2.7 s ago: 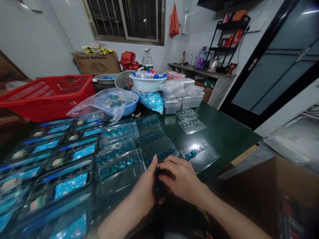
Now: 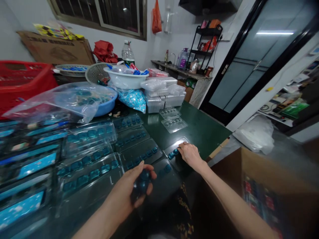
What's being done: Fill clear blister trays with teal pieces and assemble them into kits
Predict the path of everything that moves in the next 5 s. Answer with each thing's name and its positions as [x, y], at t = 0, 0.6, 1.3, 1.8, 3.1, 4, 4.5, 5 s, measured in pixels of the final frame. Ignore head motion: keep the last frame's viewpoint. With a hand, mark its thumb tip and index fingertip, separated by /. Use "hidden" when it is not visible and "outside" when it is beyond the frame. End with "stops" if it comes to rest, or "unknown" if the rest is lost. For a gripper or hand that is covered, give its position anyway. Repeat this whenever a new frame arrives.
handful of teal pieces: [142, 184] [138, 198] [137, 193] [139, 188] [145, 182] [138, 185] [138, 183] [133, 185]
teal piece: hidden hidden [176, 153] [183, 145] stops
teal piece: hidden hidden hidden hidden [154, 177] [152, 178] [155, 176] [150, 182]
left hand: [147, 163]/[153, 168] [143, 166]/[156, 172] [146, 173]/[148, 175] [148, 172]/[152, 167] [155, 179]/[155, 170] [153, 179]/[153, 176] [154, 176]/[153, 176] [145, 182]/[152, 179]
right hand: [180, 148]/[180, 149] [152, 187]/[146, 181] [180, 154]/[178, 151] [184, 144]/[183, 144] [160, 180]/[157, 178] [154, 182]/[155, 180] [158, 177]/[158, 181] [157, 183]/[157, 187]

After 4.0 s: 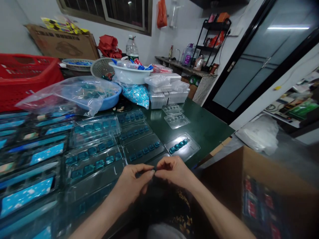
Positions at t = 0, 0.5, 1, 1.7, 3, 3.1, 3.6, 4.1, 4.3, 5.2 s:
handful of teal pieces: [141, 176] [140, 174] [136, 175] [128, 195] [121, 209] [119, 211] [113, 189] [107, 193] [109, 197] [65, 203]
teal piece: [155, 170] [156, 168] [151, 175] [147, 175] [132, 184] [130, 187] [127, 187] [120, 189] [117, 189] [64, 201]
left hand: [155, 170]/[155, 169] [157, 167]/[155, 169] [147, 173]/[154, 171] [139, 171]/[144, 170] [133, 183]/[140, 184] [134, 184]/[138, 189] [131, 180]/[136, 178] [124, 183]/[132, 173] [124, 188]/[134, 176] [82, 191]/[89, 192]
right hand: [156, 174]/[157, 172] [160, 169]/[160, 173] [159, 175]/[159, 178] [159, 174]/[154, 174] [149, 174]/[143, 166] [145, 180]/[136, 171] [139, 183]/[140, 189] [132, 186]/[135, 189] [131, 188]/[133, 191] [153, 159]/[152, 162]

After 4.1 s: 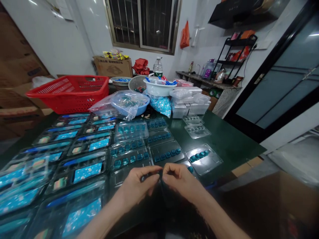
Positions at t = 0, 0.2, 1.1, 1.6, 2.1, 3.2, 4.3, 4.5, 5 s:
handful of teal pieces: [144, 178] [147, 180] [119, 177] hidden hidden [169, 168] [172, 164] [168, 163] [165, 160]
teal piece: [161, 172] [160, 172] [127, 172] hidden hidden [213, 147] stops
left hand: [158, 173]/[160, 168] [158, 176]/[164, 170] [130, 172]/[131, 175] unknown
right hand: [165, 176]/[166, 180] [163, 178]/[164, 181] [180, 159]/[178, 162] [150, 116]/[147, 110] [131, 97]/[128, 90] [214, 147]/[211, 145] [210, 148]/[211, 153] [210, 146]/[209, 145] [176, 159]/[174, 159]

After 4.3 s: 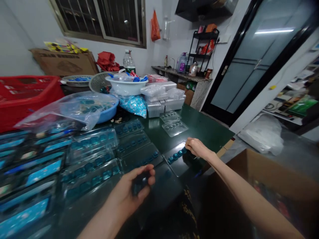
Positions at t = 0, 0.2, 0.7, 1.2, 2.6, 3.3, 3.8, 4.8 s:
handful of teal pieces: [141, 182] [135, 182] [132, 178] [123, 184] [125, 212] [132, 191] [135, 202] [139, 189]
teal piece: hidden hidden [142, 173] [147, 170] [143, 192] [147, 176] [147, 182] [151, 167]
left hand: [146, 168]/[151, 168] [141, 166]/[146, 164] [135, 164]/[138, 159] [130, 165]/[135, 163] [144, 194]/[138, 198] [146, 179]/[149, 180] [146, 177]/[149, 188] [145, 167]/[150, 174]
right hand: [186, 146]/[189, 150] [186, 144]/[185, 144] [145, 174]/[144, 173] [151, 172]/[149, 171] [148, 188]/[150, 191] [148, 182]/[146, 178] [149, 188]/[147, 179] [157, 166]/[156, 164]

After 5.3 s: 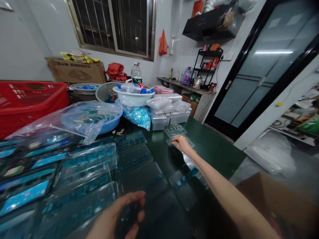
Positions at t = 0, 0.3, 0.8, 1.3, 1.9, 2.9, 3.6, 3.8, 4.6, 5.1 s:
handful of teal pieces: [128, 217] [125, 218] [117, 217] [121, 209] outside [135, 234] [142, 224] [140, 224] [143, 212] [144, 206]
clear blister tray: [181, 143] [180, 143] [174, 162] stops
teal piece: [173, 142] [172, 145] [168, 153] [164, 164] stops
teal piece: hidden hidden hidden hidden [148, 221] [153, 225] [158, 217] [156, 218] [158, 216] [170, 161]
left hand: [137, 192]/[145, 194] [136, 190]/[142, 192] [122, 196]/[131, 189] [125, 190]/[132, 187] [148, 220]/[148, 224] [156, 233]/[150, 236] [159, 214]/[154, 222] [158, 225]/[153, 221] unknown
right hand: [171, 141]/[171, 140] [170, 144]/[171, 141] [161, 163]/[162, 162] [123, 230]/[119, 223] [148, 231]/[149, 209] outside/[150, 213] [159, 222]/[160, 223] [160, 219]/[163, 222] [163, 226]/[158, 212] [173, 162]/[172, 159]

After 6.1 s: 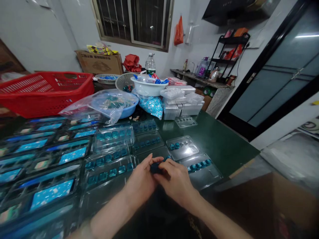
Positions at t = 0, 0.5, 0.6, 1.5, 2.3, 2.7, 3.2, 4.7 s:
handful of teal pieces: [155, 168] [155, 170] [156, 170] [164, 175] [159, 164] [156, 172] [161, 173] [154, 173]
teal piece: hidden hidden hidden [174, 164] [180, 144] [181, 144] [179, 144] [183, 144]
left hand: [154, 156]/[162, 159] [158, 160]/[163, 162] [158, 160]/[164, 162] [171, 163]/[173, 166] [161, 172]/[167, 156] [155, 181]/[163, 165] [160, 181]/[169, 168] [167, 169]/[166, 166]
right hand: [158, 175]/[158, 174] [160, 174]/[158, 174] [162, 173]/[161, 176] [181, 163]/[177, 159] [183, 143]/[181, 146] [183, 144]/[179, 144] [177, 144]/[180, 144] [172, 173]/[169, 175]

